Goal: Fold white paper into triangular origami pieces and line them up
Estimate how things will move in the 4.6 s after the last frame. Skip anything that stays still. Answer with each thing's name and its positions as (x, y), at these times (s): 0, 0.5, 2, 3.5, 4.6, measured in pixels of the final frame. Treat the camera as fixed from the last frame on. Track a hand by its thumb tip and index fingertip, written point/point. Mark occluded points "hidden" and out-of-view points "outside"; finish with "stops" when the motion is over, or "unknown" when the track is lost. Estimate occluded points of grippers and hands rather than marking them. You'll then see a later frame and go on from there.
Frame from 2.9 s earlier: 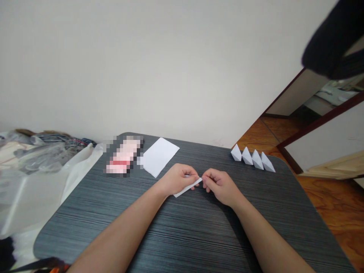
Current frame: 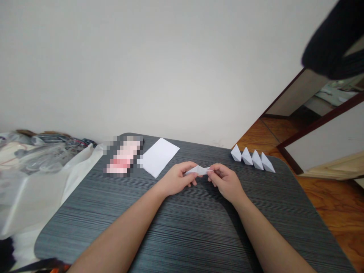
right hand: (209, 172)/(209, 173) (208, 176)/(207, 180) (209, 175)/(203, 170) (207, 174)/(205, 180) (207, 175)/(207, 182)

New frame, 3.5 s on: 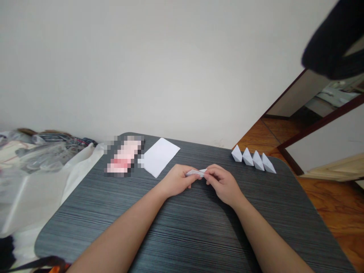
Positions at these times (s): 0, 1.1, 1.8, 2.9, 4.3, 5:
left hand: (199, 175)/(201, 181) (201, 175)/(199, 177) (199, 175)/(200, 178) (199, 174)/(200, 168) (200, 175)/(200, 177) (201, 175)/(201, 178)

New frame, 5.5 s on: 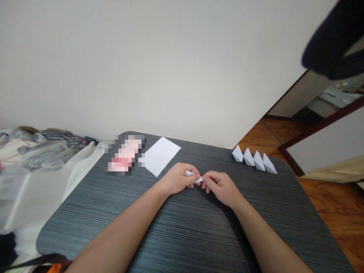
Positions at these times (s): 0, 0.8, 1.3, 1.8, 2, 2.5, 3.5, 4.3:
left hand: (200, 176)/(200, 180) (199, 177)/(201, 181) (199, 177)/(200, 180) (199, 177)/(201, 181) (198, 178)/(200, 181) (199, 176)/(200, 180) (197, 168)/(198, 171) (197, 168)/(196, 172)
right hand: (204, 178)/(203, 187) (202, 180)/(203, 185) (204, 179)/(203, 185) (204, 178)/(203, 184) (204, 179)/(204, 185) (205, 177)/(204, 184) (209, 174)/(209, 179) (207, 176)/(208, 182)

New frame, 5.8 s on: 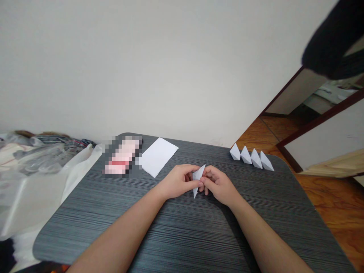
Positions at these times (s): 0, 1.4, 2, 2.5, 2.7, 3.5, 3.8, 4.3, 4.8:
white folded origami paper: (198, 178) (197, 173) (197, 169) (198, 172) (198, 172) (198, 175) (198, 175) (198, 178) (199, 181)
left hand: (203, 184)/(204, 176) (196, 173)/(200, 164) (194, 170)/(196, 159) (198, 172)/(200, 172) (198, 172)/(201, 172) (198, 175)/(201, 173) (199, 175)/(202, 175) (200, 182)/(199, 183) (200, 184)/(198, 186)
right hand: (201, 178)/(201, 178) (206, 175)/(199, 165) (209, 176)/(198, 168) (206, 177)/(200, 166) (207, 175)/(201, 167) (205, 173)/(202, 174) (205, 173)/(203, 176) (204, 173)/(202, 176) (203, 173)/(199, 176)

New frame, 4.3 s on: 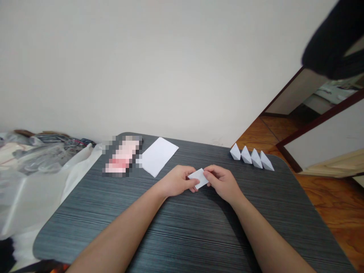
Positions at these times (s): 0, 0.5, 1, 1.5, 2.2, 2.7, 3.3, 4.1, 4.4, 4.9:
white folded origami paper: (198, 178) (200, 181) (201, 182) (198, 174) (197, 172) (196, 179) (198, 175) (200, 174) (199, 171) (198, 171)
left hand: (201, 182)/(200, 183) (201, 184)/(199, 186) (201, 186)/(200, 188) (201, 178)/(201, 179) (200, 176)/(201, 176) (198, 168)/(198, 176) (199, 171)/(199, 179) (199, 170)/(199, 180) (201, 174)/(201, 178) (200, 175)/(200, 178)
right hand: (205, 173)/(203, 176) (203, 173)/(200, 176) (204, 174)/(202, 179) (205, 172)/(202, 180) (206, 172)/(205, 182) (203, 175)/(205, 186) (206, 174)/(206, 184) (206, 173)/(208, 182) (207, 171)/(208, 182) (205, 171)/(205, 180)

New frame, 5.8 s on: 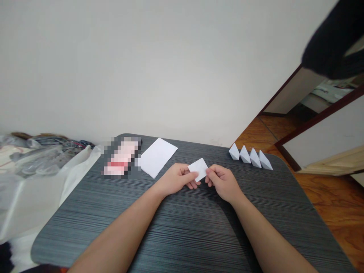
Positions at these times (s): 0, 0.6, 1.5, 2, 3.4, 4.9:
white folded origami paper: (198, 169) (199, 174) (194, 181) (197, 174) (196, 175) (197, 178)
left hand: (199, 174)/(201, 180) (197, 170)/(199, 178) (195, 169)/(195, 178) (195, 167)/(197, 175) (195, 168)/(198, 177) (198, 171)/(200, 181)
right hand: (207, 170)/(208, 180) (206, 173)/(208, 181) (202, 177)/(207, 186) (206, 172)/(210, 183) (203, 181)/(199, 174) (205, 176)/(203, 179)

